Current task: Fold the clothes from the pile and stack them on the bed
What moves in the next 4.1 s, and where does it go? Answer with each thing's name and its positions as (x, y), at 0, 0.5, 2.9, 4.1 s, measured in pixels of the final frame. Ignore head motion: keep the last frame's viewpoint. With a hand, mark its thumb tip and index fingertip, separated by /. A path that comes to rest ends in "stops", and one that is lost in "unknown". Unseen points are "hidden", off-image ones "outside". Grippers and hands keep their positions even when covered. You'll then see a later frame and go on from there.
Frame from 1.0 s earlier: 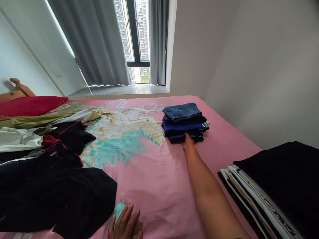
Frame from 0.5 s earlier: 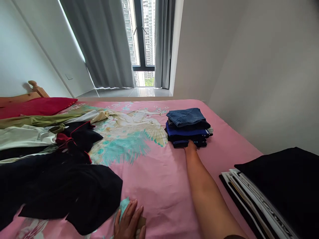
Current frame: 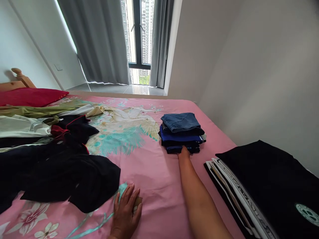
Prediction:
black shorts: (80, 181) (80, 181) (117, 218) outside
stack of folded blue and dark clothes: (181, 133) (188, 146) stops
right hand: (182, 144)/(185, 148) (180, 163)/(182, 161) outside/(179, 206) outside

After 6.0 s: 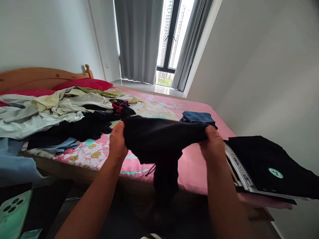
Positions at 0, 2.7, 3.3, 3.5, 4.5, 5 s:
black shorts: (162, 143) (162, 171) (171, 162) (170, 163) (167, 164) (149, 113)
left hand: (122, 121)/(129, 122) (121, 164)/(125, 161) unknown

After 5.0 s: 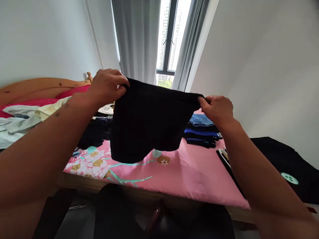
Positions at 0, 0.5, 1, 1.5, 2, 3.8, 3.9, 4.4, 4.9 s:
black shorts: (150, 121) (154, 157) (157, 159) (156, 159) (157, 159) (163, 171) (162, 170) (159, 132) (156, 154)
left hand: (123, 83)/(122, 83) (136, 182)/(137, 172) (136, 180)/(141, 171) (135, 183)/(142, 175) (138, 182)/(144, 171) unknown
right hand: (200, 99)/(201, 107) (187, 179)/(180, 169) (194, 173)/(190, 168) (193, 180)/(187, 174) (193, 177)/(185, 173) (256, 98)/(242, 92) (222, 97)/(216, 95) (201, 139)/(198, 134) (185, 181)/(183, 175)

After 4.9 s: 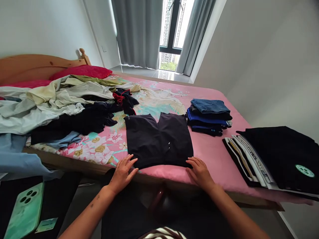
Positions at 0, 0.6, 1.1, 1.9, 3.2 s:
black shorts: (159, 141) (159, 140) (160, 141) (163, 149) (157, 148)
left hand: (136, 169)/(138, 159) (139, 165)/(146, 159) (134, 170)/(141, 165) (133, 149)/(134, 152) (162, 173)/(163, 165)
right hand: (189, 168)/(187, 162) (188, 161)/(180, 158) (196, 169)/(188, 161) (202, 152)/(197, 152) (170, 170)/(167, 164)

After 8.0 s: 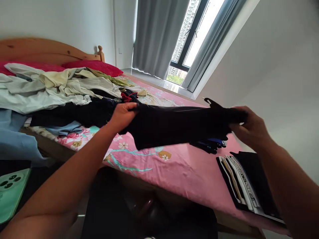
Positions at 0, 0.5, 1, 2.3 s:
black shorts: (177, 125) (163, 149) (163, 150) (173, 161)
left hand: (140, 112)/(143, 110) (137, 165)/(140, 159) (141, 159)/(140, 165) (141, 147)/(135, 151)
right hand: (230, 122)/(227, 112) (198, 170)/(198, 163) (190, 162)/(191, 165) (201, 175)/(199, 173)

